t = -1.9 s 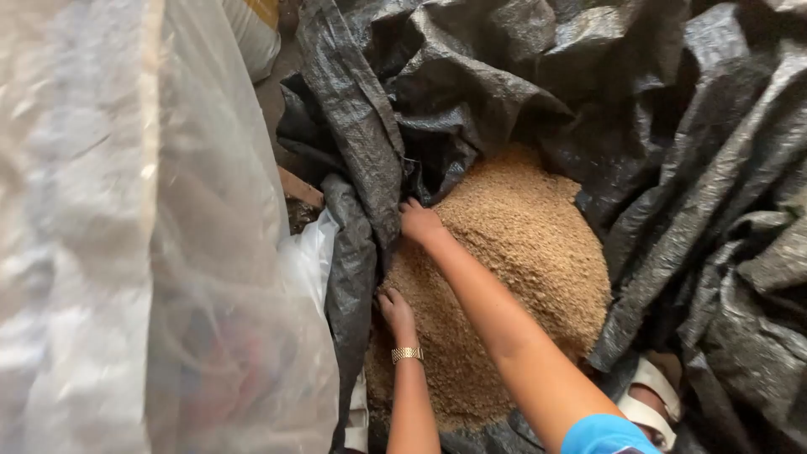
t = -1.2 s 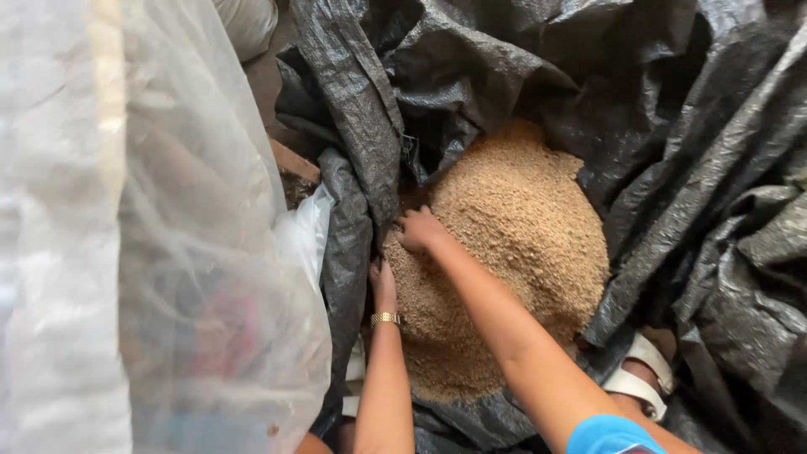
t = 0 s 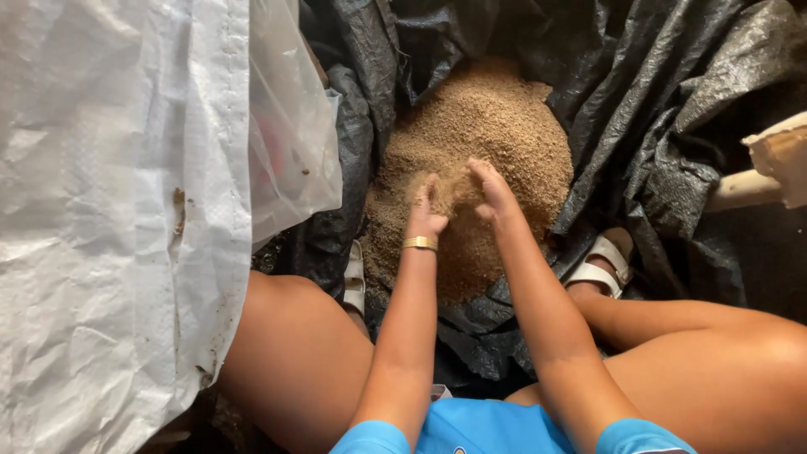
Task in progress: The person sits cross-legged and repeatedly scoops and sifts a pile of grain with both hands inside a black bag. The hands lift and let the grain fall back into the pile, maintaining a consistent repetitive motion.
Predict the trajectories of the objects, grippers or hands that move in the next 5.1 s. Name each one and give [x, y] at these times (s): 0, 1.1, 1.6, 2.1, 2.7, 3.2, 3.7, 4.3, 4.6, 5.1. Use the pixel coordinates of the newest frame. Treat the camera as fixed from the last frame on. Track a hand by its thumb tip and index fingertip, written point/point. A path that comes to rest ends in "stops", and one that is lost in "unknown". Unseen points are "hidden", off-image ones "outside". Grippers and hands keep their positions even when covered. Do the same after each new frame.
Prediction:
pile of tan grain: [469, 179] [469, 172] [462, 168] [460, 167] [459, 168] [464, 163] [471, 158] [471, 161] [471, 162] [466, 171]
left hand: [439, 174]/[448, 174] [442, 218]/[440, 196] [447, 227]/[446, 206] [452, 226]/[451, 214] [456, 225]/[452, 217] [443, 212]/[438, 208] [450, 214]/[441, 202] [449, 215]/[441, 209] [457, 216]/[451, 202] [439, 215]/[435, 209]
right hand: [467, 162]/[467, 158] [457, 209]/[467, 206] [469, 195]/[473, 191] [504, 195]/[504, 189] [535, 159]/[531, 163] [471, 255]/[486, 270] [484, 237]/[481, 251] [482, 210]/[463, 223] [474, 193]/[462, 200] [479, 197]/[479, 197]

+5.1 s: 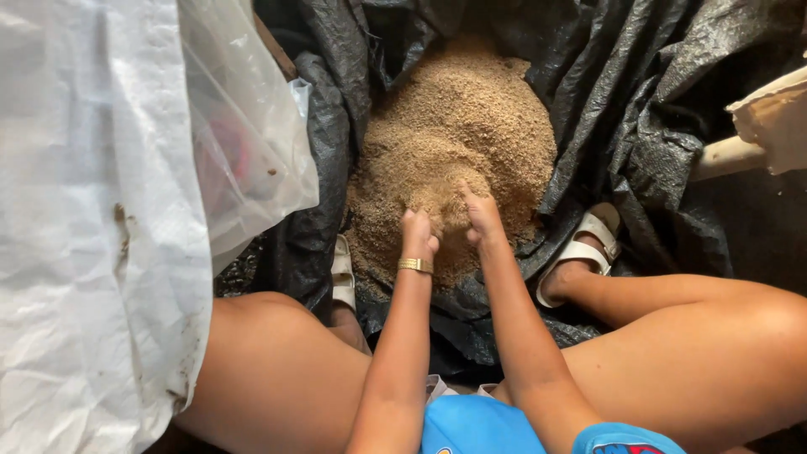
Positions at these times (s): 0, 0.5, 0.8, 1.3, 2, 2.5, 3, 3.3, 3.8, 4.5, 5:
left hand: [426, 208]/[422, 201] [415, 205]/[425, 203] [394, 197]/[387, 192] [375, 227]/[373, 237] [405, 194]/[417, 193] [425, 199]/[414, 199] [427, 192]/[427, 191] [419, 197]/[406, 196] [408, 182]/[426, 201] [413, 186]/[427, 195] [421, 188]/[419, 186]
right hand: [465, 188]/[466, 187] [447, 190]/[448, 177] [470, 206]/[476, 205] [468, 222]/[465, 248] [472, 175]/[448, 184] [445, 189]/[451, 185] [449, 208]/[458, 186] [457, 187]/[462, 180] [470, 167]/[463, 194] [454, 184]/[467, 171] [436, 283]/[453, 278]

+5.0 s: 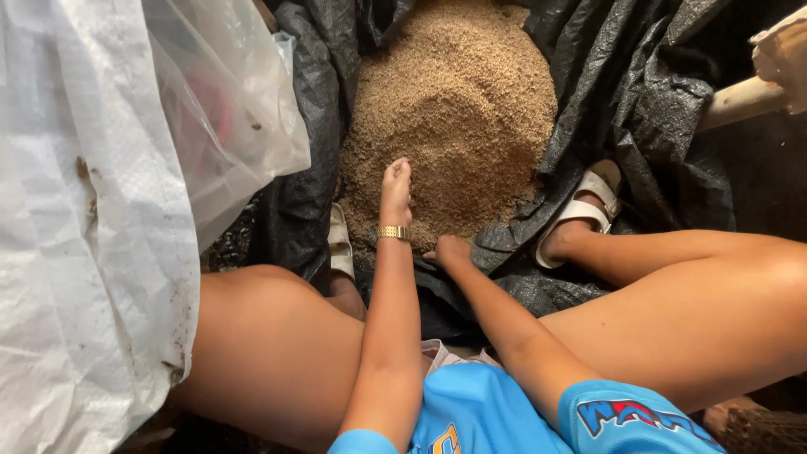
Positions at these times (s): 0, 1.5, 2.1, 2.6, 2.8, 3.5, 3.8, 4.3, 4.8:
left hand: [406, 159]/[404, 157] [424, 158]/[406, 169] [424, 138]/[401, 164] [435, 171]/[412, 175] [437, 172]/[420, 174] [423, 164]/[415, 168] [417, 168]/[414, 169] [423, 153]/[430, 158] [430, 136]/[441, 135]
right hand: [427, 255]/[443, 250] [519, 97]/[535, 97] [450, 110]/[468, 113] [529, 63]/[534, 59] [524, 54]/[537, 72] [514, 90]/[523, 89] [509, 108]/[512, 108] [480, 138]/[484, 143] [476, 132]/[484, 136]

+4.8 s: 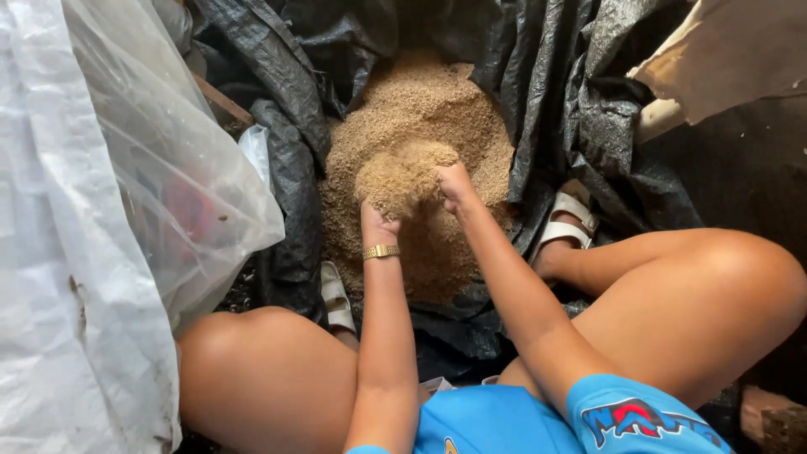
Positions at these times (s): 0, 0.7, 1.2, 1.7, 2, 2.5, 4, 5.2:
left hand: [387, 186]/[398, 183] [386, 201]/[380, 190] [398, 218]/[382, 208] [422, 231]/[410, 226] [409, 213]/[408, 210] [401, 225]/[390, 222] [414, 230]/[410, 227] [460, 244]/[458, 251]
right hand: [432, 174]/[443, 175] [437, 170]/[442, 152] [428, 222]/[431, 214] [430, 235]/[435, 232] [416, 212]/[426, 227] [509, 189]/[530, 191] [493, 248]/[495, 253] [504, 218]/[507, 219]

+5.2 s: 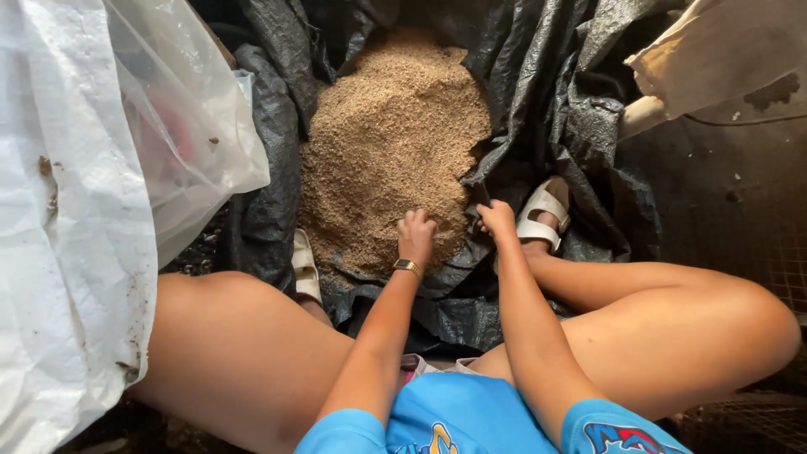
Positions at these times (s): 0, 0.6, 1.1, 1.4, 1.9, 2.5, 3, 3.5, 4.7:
pile of tan grain: [391, 156] [386, 163] [388, 172] [397, 156] [397, 156] [397, 147] [399, 148] [406, 154] [411, 105]
left hand: [434, 226]/[431, 233] [353, 197]/[354, 197] [372, 217]/[365, 213] [313, 51]/[317, 65] [466, 196]/[466, 197] [416, 192]/[419, 190] [391, 125]/[383, 138] [364, 120]/[364, 114] [364, 147]/[356, 124]
right hand: [477, 207]/[479, 209] [468, 201]/[469, 207] [465, 213]/[469, 216] [469, 211]/[470, 215] [484, 191]/[481, 187] [488, 189]/[487, 194] [484, 186]/[483, 190] [483, 208]/[488, 227] [441, 88]/[434, 94]

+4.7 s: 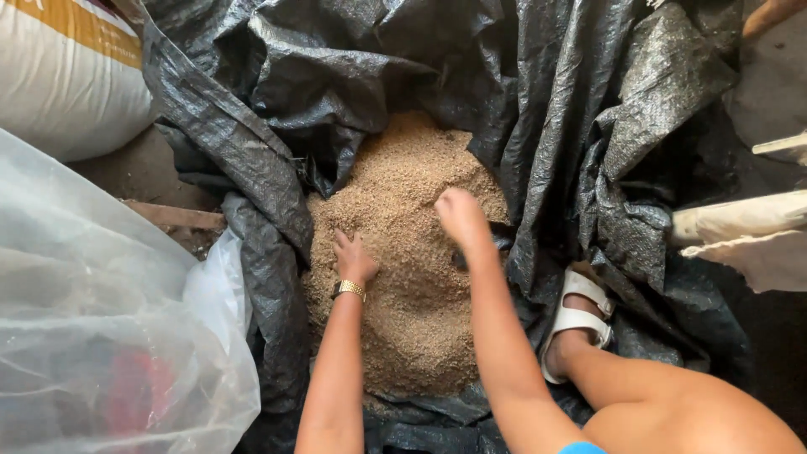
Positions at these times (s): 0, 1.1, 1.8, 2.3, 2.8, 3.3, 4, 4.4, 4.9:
pile of tan grain: [406, 257] [399, 255] [401, 266] [393, 307] [380, 340] [367, 360] [362, 354] [359, 356] [367, 334]
left hand: [368, 261]/[357, 234] [367, 259]/[360, 266] [371, 265]/[363, 268] [397, 283]/[377, 287] [388, 283]/[372, 274] [379, 290]/[387, 281] [380, 284]/[377, 273] [347, 285]/[368, 304] [366, 277]/[360, 264]
right hand: [441, 202]/[435, 206] [409, 211]/[412, 205] [460, 218]/[478, 214] [433, 248]/[457, 250] [395, 290]/[414, 275] [385, 283]/[403, 266] [402, 293]/[399, 276] [418, 262]/[410, 281] [410, 288]/[411, 268]

